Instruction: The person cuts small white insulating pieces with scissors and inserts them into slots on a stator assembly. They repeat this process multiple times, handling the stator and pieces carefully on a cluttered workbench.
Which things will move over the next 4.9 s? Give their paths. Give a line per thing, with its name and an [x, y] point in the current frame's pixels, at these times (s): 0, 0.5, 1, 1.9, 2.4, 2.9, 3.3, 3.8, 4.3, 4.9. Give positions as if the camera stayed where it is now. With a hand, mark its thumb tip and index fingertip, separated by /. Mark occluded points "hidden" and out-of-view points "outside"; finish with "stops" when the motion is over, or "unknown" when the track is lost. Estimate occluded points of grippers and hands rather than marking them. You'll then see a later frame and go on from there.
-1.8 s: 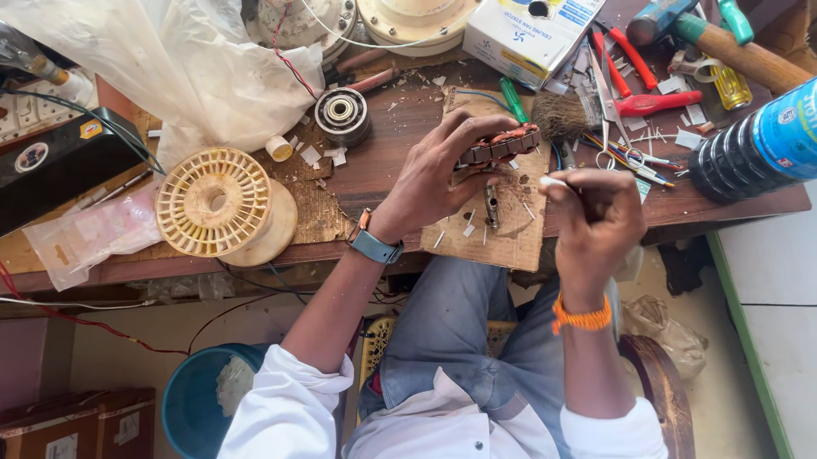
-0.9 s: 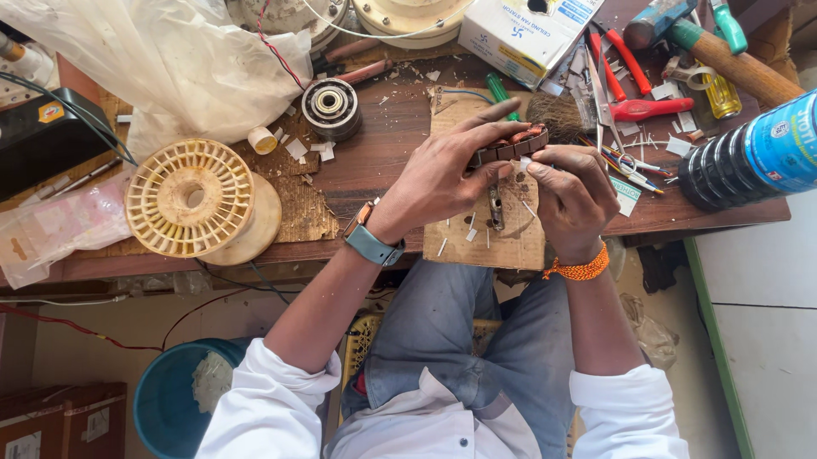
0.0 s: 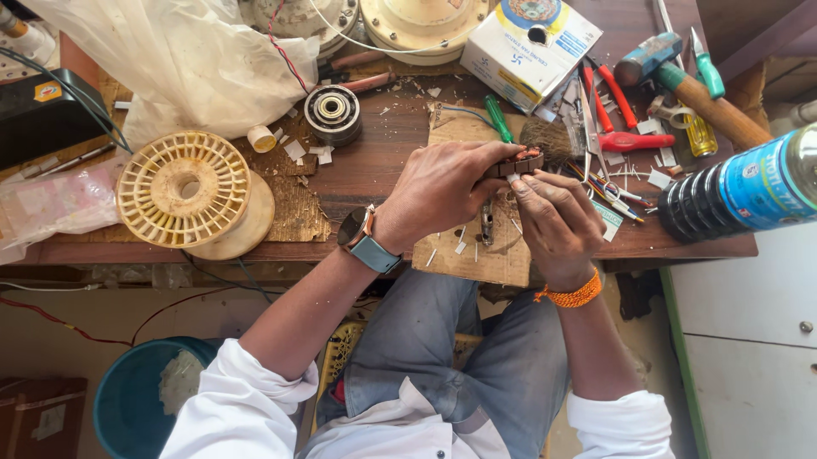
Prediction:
copper-wound stator on a shaft: [503, 167] [491, 173] [494, 182] [491, 185] [485, 175] [468, 177] [469, 180] [474, 189] [465, 177] [463, 184]
small white insulating piece: [513, 179] [493, 190] [499, 195] [497, 192] [487, 182] hidden hidden hidden hidden hidden
stained cardboard sheet: [475, 207] [462, 215] [464, 218] [472, 224] [468, 217] [462, 219] [458, 222] [462, 221] [450, 235] [450, 235]
left hand: [505, 186]/[519, 144] [480, 198]/[509, 160] [490, 203]/[485, 154] [491, 198]/[478, 168] [481, 191]/[471, 158] [453, 205]/[478, 150] [461, 214]/[472, 158] [458, 207]/[482, 175] [406, 186]/[398, 153] [356, 217]/[345, 202]
right hand: [517, 187]/[517, 180] [494, 187]/[503, 182] [495, 203]/[512, 166] [492, 195]/[504, 169] [505, 187]/[524, 149] [480, 216]/[491, 187] [480, 218]/[482, 192] [504, 219]/[489, 206] [494, 216]/[490, 196] [490, 221]/[487, 204]

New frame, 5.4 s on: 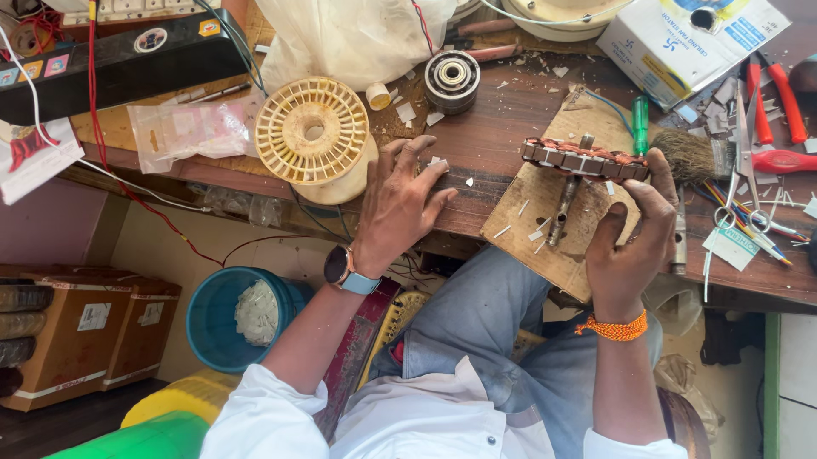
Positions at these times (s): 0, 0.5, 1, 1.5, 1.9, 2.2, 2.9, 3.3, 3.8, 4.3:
copper-wound stator on a shaft: [585, 161] [585, 160] [563, 158] [580, 179] [605, 199] [598, 189] [585, 175] [594, 176] [585, 180] [585, 180]
steel scissors: [742, 163] [742, 163] [742, 163] [709, 176] [697, 175] [691, 178] [702, 163] [690, 176] [688, 182] [716, 175]
small white insulating piece: [437, 162] [449, 234] [429, 154] [442, 176] [463, 191] [470, 202] [509, 248] [500, 250] [487, 239] [497, 247]
left hand: [452, 196]/[444, 164] [449, 237]/[453, 221] [433, 158]/[428, 148] [431, 173]/[444, 163] [464, 193]/[461, 186] [479, 212]/[472, 198] [505, 250]/[503, 246] [500, 253]/[496, 245] [487, 244]/[489, 239] [502, 252]/[502, 236]
right hand: [622, 199]/[634, 183] [620, 197]/[632, 183] [617, 208]/[622, 183] [708, 215]/[740, 215] [638, 244]/[643, 204] [632, 239]/[621, 186] [604, 185]/[603, 159] [620, 211]/[651, 175] [699, 215]/[708, 212] [677, 195]/[712, 170]

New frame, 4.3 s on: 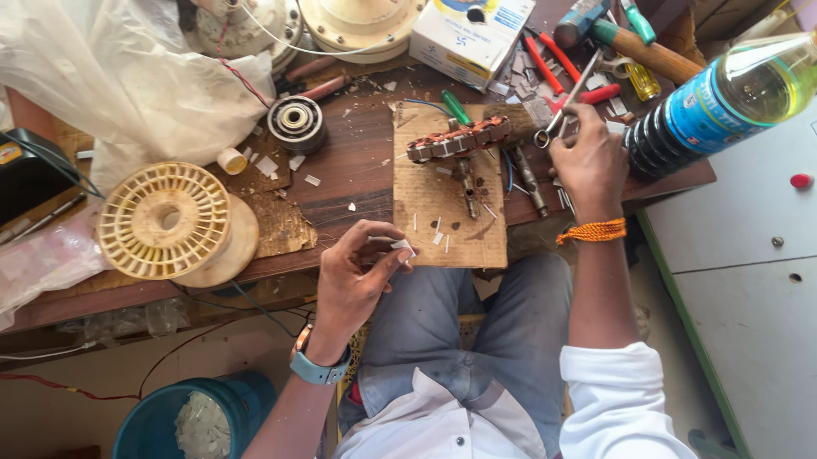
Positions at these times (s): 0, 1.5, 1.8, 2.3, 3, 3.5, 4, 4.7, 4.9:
steel scissors: [567, 102] [528, 259] [519, 255] [507, 270] [492, 241] [446, 303] [440, 298] [500, 255] [504, 262]
small white insulating piece: [402, 247] [453, 271] [454, 276] [446, 262] [435, 239] [415, 246] [404, 243] [430, 295] [431, 291]
left hand: [409, 251]/[402, 234] [444, 274]/[447, 264] [450, 278]/[448, 271] [450, 290]/[452, 282] [426, 237]/[430, 225] [408, 235]/[409, 236] [396, 232]/[398, 231] [428, 301]/[440, 243] [430, 312]/[459, 269]
right hand: [544, 132]/[562, 100] [464, 275]/[473, 258] [460, 282]/[467, 266] [449, 291]/[461, 275] [456, 296]/[448, 270] [457, 381]/[426, 338] [452, 360]/[431, 338] [442, 295]/[444, 273] [452, 303]/[453, 287]

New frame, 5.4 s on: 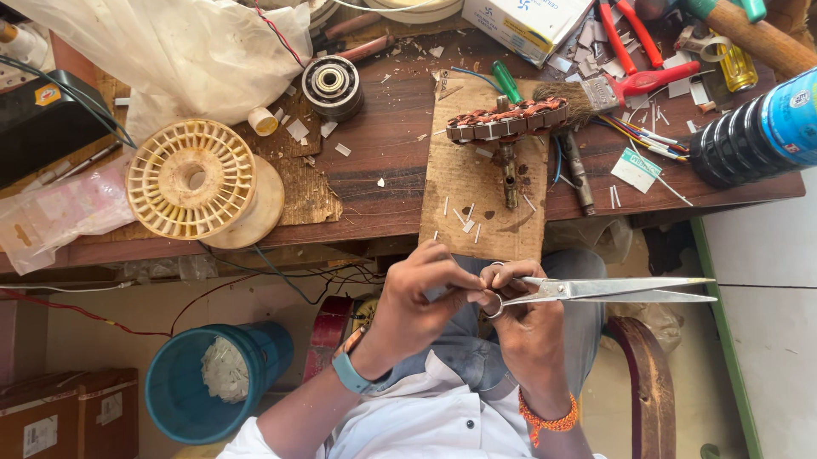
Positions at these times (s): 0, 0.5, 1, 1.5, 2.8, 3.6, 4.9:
steel scissors: [562, 289] [523, 254] [477, 301] [476, 297] [471, 312] [474, 315] [657, 165]
small white insulating piece: [464, 271] [468, 263] [456, 251] [452, 246] [441, 234] [441, 236] [420, 224]
left hand: [473, 298]/[476, 290] [459, 257]/[466, 245] [451, 242]/[452, 236] [446, 234]/[450, 232] [428, 235]/[433, 224] [432, 230]/[437, 230] [416, 227]/[415, 223]
right hand: [477, 294]/[495, 279] [481, 311]/[475, 274] [480, 390]/[452, 328] [477, 381]/[457, 332] [476, 382]/[462, 352] [477, 388]/[474, 372] [640, 224]/[669, 169]

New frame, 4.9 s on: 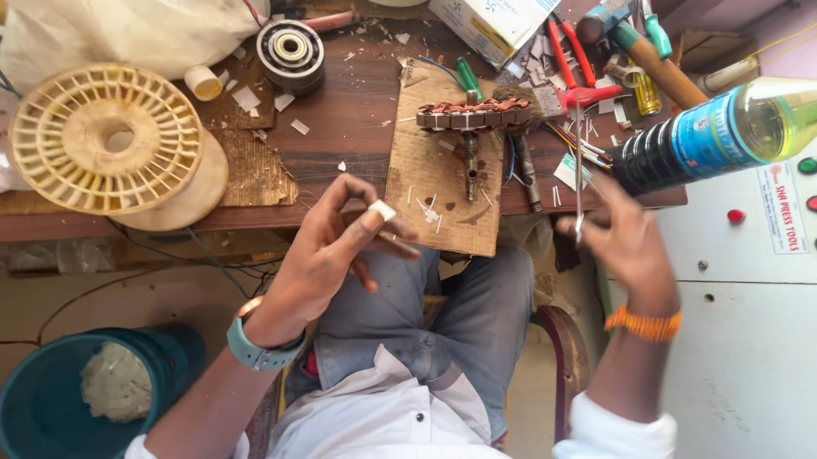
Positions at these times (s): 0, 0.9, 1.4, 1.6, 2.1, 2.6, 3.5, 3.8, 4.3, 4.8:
steel scissors: [580, 172] [579, 120] stops
small white insulating piece: [382, 212] [429, 247] [443, 241] [440, 250] [437, 236] [460, 228] [458, 248] [464, 257] [458, 247] [449, 256]
left hand: [378, 215]/[375, 211] [425, 249]/[426, 235] [439, 250]/[440, 235] [437, 255]/[438, 250] [431, 241]/[427, 234] [449, 236]/[451, 217] [452, 256]/[456, 242] [458, 261]/[460, 254] [446, 259]/[448, 251] [444, 264]/[449, 249]
right hand: [563, 222]/[586, 177] [436, 249]/[442, 236] [455, 242]/[459, 237] [440, 248]/[455, 247] [443, 238]/[447, 222] [469, 221]/[464, 216] [452, 247]/[467, 243] [461, 265]/[473, 257] [463, 246]/[460, 234] [444, 257]/[454, 246]

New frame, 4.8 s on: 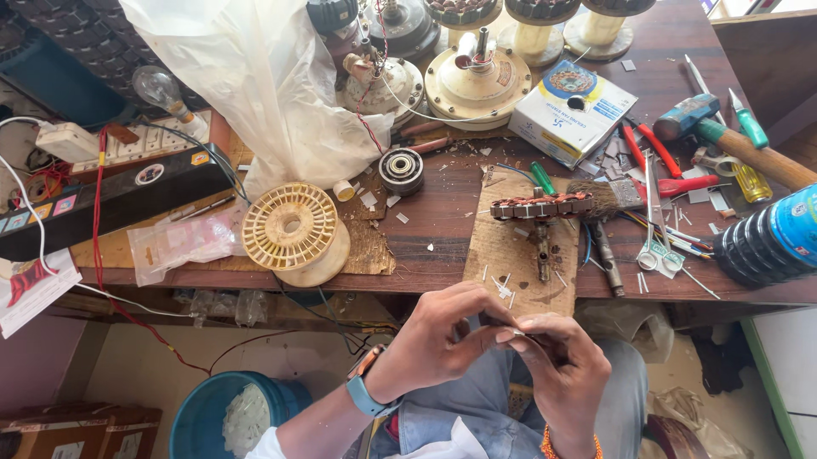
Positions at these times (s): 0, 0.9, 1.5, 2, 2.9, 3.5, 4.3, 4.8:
copper-wound stator on a shaft: [541, 207] [541, 207] [552, 212] [553, 215] [562, 211] [551, 237] stops
small white insulating piece: [517, 333] [549, 318] [575, 225] [569, 229] [576, 221] [565, 250] stops
stained cardboard sheet: [523, 245] [523, 245] [523, 245] [523, 245] [523, 254] [508, 268] [512, 269] [518, 267]
left hand: [505, 335]/[509, 322] [524, 346]/[528, 300] [557, 238]/[567, 178] [549, 232]/[563, 199] [567, 229]/[574, 194] [553, 266]/[578, 216] [562, 257]/[554, 216] [560, 251]/[555, 213]
right hand: [518, 337]/[529, 327] [560, 316]/[565, 314] [586, 225]/[589, 226] [573, 231]/[584, 228] [582, 227]/[579, 219] [560, 250]/[595, 237] [565, 248]/[570, 215] [567, 242]/[573, 211]

